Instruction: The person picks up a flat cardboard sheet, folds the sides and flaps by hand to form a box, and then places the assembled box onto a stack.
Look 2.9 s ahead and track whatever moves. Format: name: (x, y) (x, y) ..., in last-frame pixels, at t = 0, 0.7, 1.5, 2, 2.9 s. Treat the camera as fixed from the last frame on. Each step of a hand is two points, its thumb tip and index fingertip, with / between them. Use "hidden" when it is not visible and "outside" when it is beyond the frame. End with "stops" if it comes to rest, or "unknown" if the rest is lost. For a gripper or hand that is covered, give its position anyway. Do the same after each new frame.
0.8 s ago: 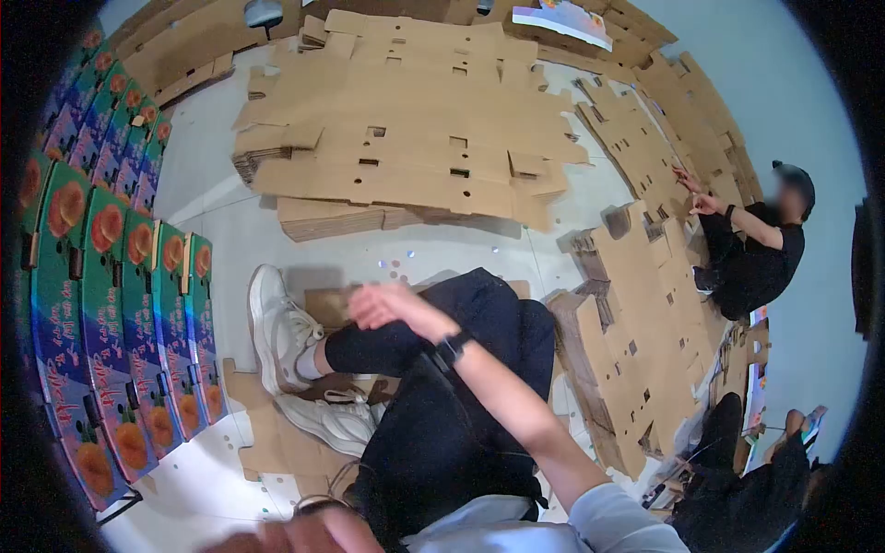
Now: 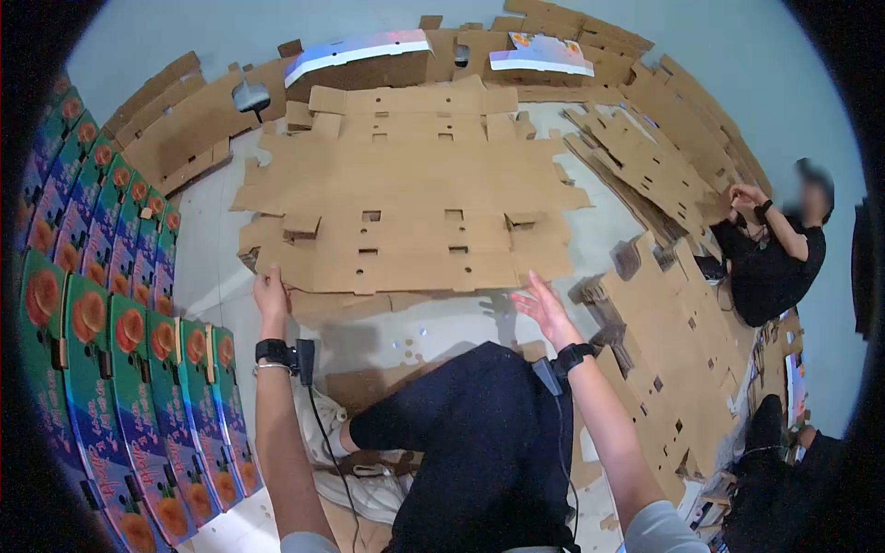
left hand: (275, 263)/(271, 263) (295, 335)/(306, 350) unknown
right hand: (530, 275)/(527, 277) (519, 354)/(515, 353) (541, 387)/(537, 369) (542, 389)/(538, 373) (548, 406)/(548, 386)

